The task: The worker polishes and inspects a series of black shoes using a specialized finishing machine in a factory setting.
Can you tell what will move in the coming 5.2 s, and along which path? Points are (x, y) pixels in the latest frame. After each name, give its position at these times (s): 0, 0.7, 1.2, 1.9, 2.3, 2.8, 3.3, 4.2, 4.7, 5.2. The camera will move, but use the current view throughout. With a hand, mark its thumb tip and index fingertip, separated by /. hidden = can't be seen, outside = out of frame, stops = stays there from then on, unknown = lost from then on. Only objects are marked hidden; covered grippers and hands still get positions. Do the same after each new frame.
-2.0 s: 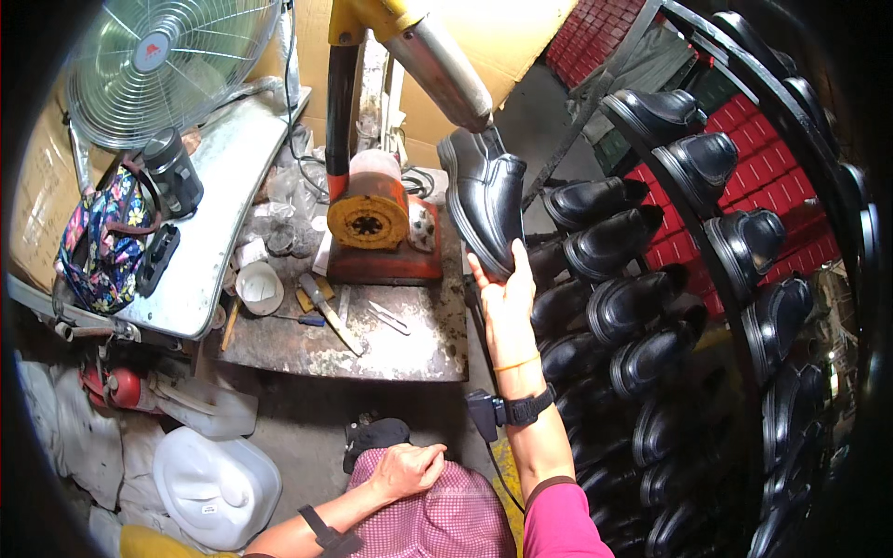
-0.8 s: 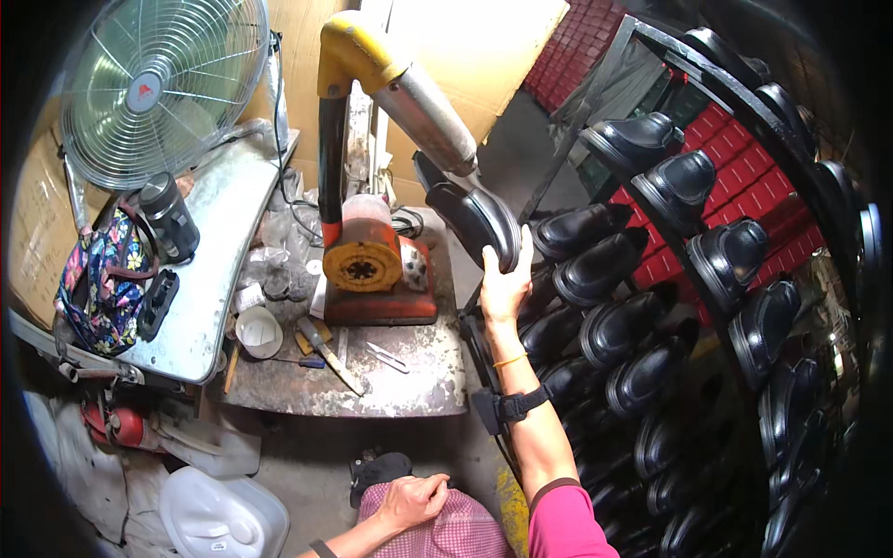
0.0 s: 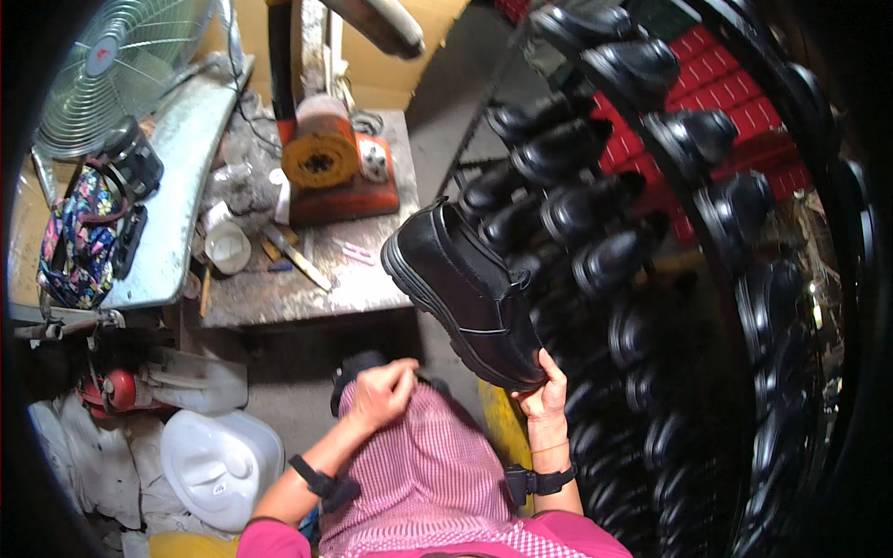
black leather loafer: (463, 293) (521, 451) (622, 463) (777, 517) (772, 500) (772, 500) hidden hidden hidden hidden
black leather loafer: hidden hidden hidden hidden (764, 530) hidden (661, 417) (428, 144) (414, 94) (412, 86)
left hand: (408, 372)/(410, 364) (471, 440)/(474, 431) (557, 432)/(560, 395) (543, 423)/(547, 418) (545, 424)/(547, 420) (539, 422)/(543, 417) (490, 404)/(499, 388) (405, 379)/(412, 370) (401, 370)/(407, 362) (396, 365)/(404, 358)
right hand: (544, 349)/(526, 346) (596, 466)/(582, 445) (668, 520)/(673, 485) (761, 547)/(760, 545) (758, 555)/outside outside (674, 516)/(673, 493) (473, 195)/(460, 193) (450, 117)/(436, 117) (445, 104)/(440, 107)

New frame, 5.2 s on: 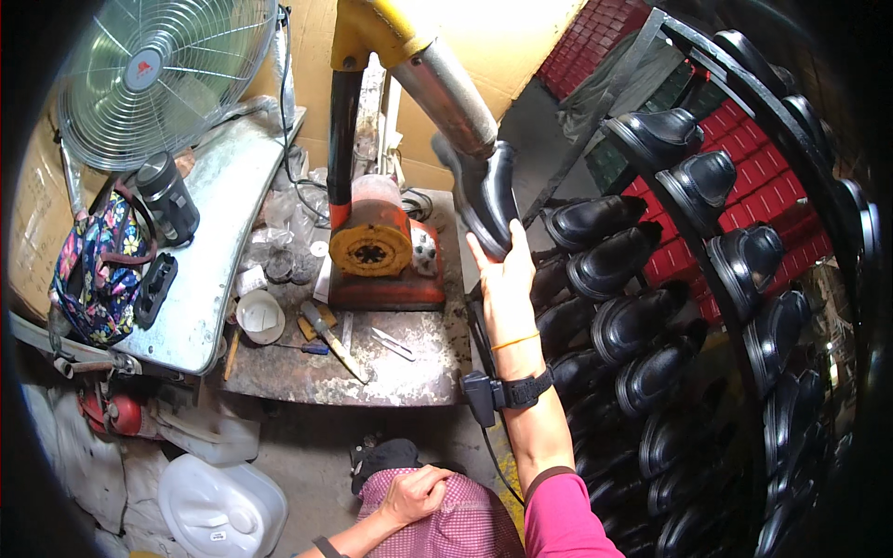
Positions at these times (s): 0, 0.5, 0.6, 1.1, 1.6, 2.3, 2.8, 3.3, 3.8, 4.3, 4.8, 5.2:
black leather loafer: (481, 193) (496, 194) (498, 188) (506, 242) (499, 445) (494, 509) (409, 521) (413, 521) (422, 522) (432, 518) (495, 391) (508, 248)
left hand: (439, 480)/(448, 474) (443, 482)/(449, 477) (442, 483)/(448, 478) (446, 493)/(450, 488) (459, 490)/(444, 461) (509, 557)/(475, 513) outside/(377, 507) outside/(370, 510) outside/(379, 511) (414, 546)/(401, 496) (438, 492)/(437, 469) (441, 496)/(439, 490)
right hand: (518, 222)/(510, 221) (512, 235)/(557, 218) (513, 230)/(561, 211) (547, 292)/(569, 282) (569, 497)/(549, 494) (552, 553)/(529, 554) outside/(462, 544) (441, 544)/(446, 539) (443, 551)/(447, 549) (503, 523)/(504, 495) (523, 455)/(498, 453) (527, 304)/(507, 305)

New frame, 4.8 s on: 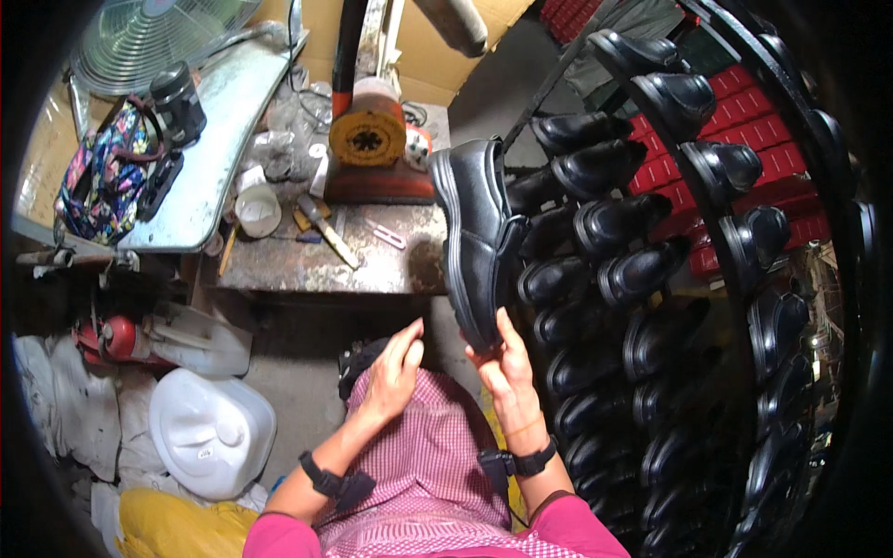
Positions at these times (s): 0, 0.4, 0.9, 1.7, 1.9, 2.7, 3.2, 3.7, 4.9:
black leather loafer: (477, 240) (492, 120) (486, 72) (477, 362) (521, 402) hidden (748, 556) (748, 556) hidden
black leather loafer: hidden hidden hidden hidden hidden hidden outside outside (526, 253)
left hand: (418, 346)/(419, 326) (423, 360)/(421, 353) (421, 346)/(420, 344) (401, 291)/(449, 296) (459, 329)/(490, 338) (563, 409)/(559, 410) (568, 412)/(563, 412) (564, 412)/(561, 413) (439, 378)/(442, 369)
right hand: (505, 310)/(480, 309) (509, 167)/(490, 166) (497, 109)/(480, 106) (525, 428)/(554, 371) (551, 462)/(578, 418) unknown

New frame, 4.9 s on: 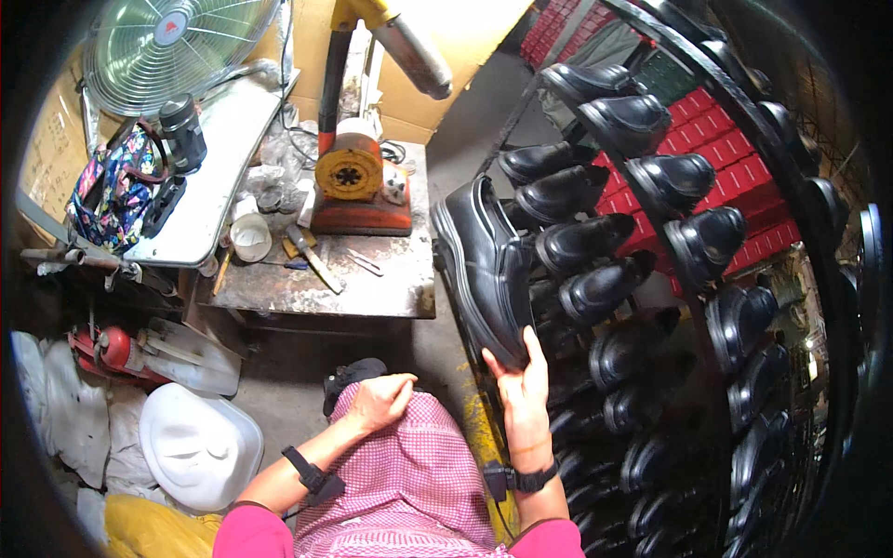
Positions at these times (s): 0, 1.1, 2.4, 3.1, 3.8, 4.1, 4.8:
black leather loafer: (486, 272) (453, 118) (449, 187) (470, 409) (521, 465) (507, 453) (518, 441)
left hand: (410, 386)/(412, 378) (406, 351)/(408, 347) (401, 358)/(402, 356) (416, 354)/(436, 350) (504, 488)/(512, 410) (476, 415)/(486, 394) (444, 447)/(457, 431)
right hand: (529, 330)/(516, 326) (469, 131)/(461, 131) (493, 222)/(488, 217) (523, 468)/(543, 421) (553, 509)/(576, 478) (545, 501)/(567, 470) (566, 493)/(593, 462)

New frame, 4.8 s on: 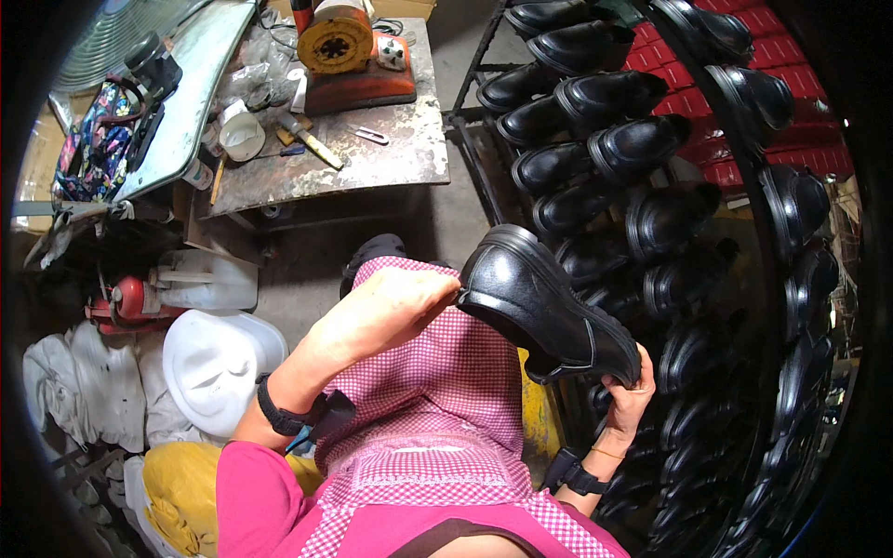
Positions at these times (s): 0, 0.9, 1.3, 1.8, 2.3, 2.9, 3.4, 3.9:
black leather loafer: (544, 310) (551, 312) (805, 481) (733, 551) (748, 517) (748, 517) hidden hidden
black leather loafer: hidden hidden hidden hidden (743, 544) (742, 550) hidden (536, 110)
left hand: (446, 307)/(462, 285) (437, 229)/(430, 251) (498, 227)/(493, 237) (512, 238)/(509, 249) (521, 245)/(516, 254) (517, 247)/(513, 257) (487, 246)/(486, 249) (423, 227)/(425, 205)
right hand: (600, 379)/(631, 342) (614, 383)/(633, 342) (737, 508)/(748, 493) outside outside outside outside (590, 227)/(562, 211)

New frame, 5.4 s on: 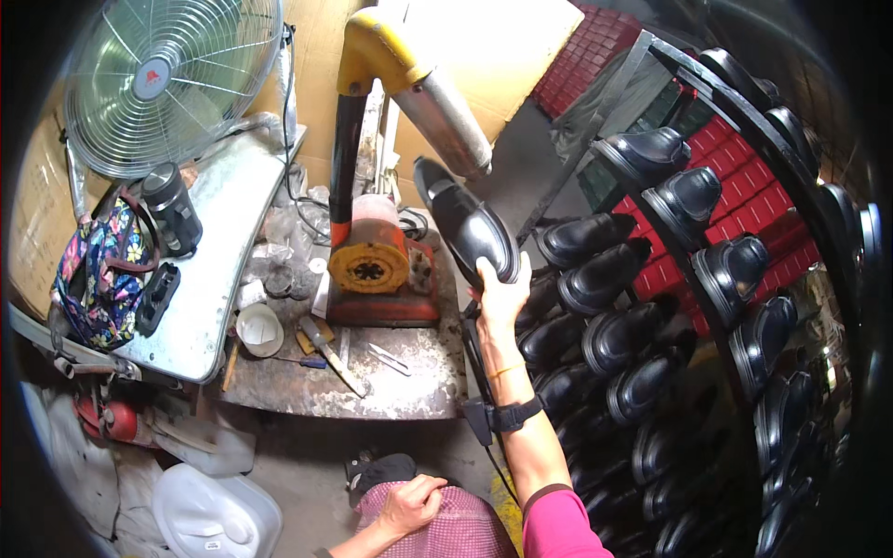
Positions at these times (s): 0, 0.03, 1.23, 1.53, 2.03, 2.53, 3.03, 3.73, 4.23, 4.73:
black leather loafer: (467, 223) (466, 226) (478, 479) (471, 503) (483, 533) (604, 530) hidden hidden hidden hidden
left hand: (434, 489)/(440, 483) (435, 489)/(441, 483) (464, 499)/(436, 458) (492, 556)/(460, 526) outside outside (514, 509)/(504, 513) (516, 515)/(507, 521) (484, 518)/(481, 518) (475, 486)/(473, 484)
right hand: (485, 256)/(508, 246) (485, 260)/(520, 245) (519, 546)/(574, 521) outside/(539, 541) outside outside unknown

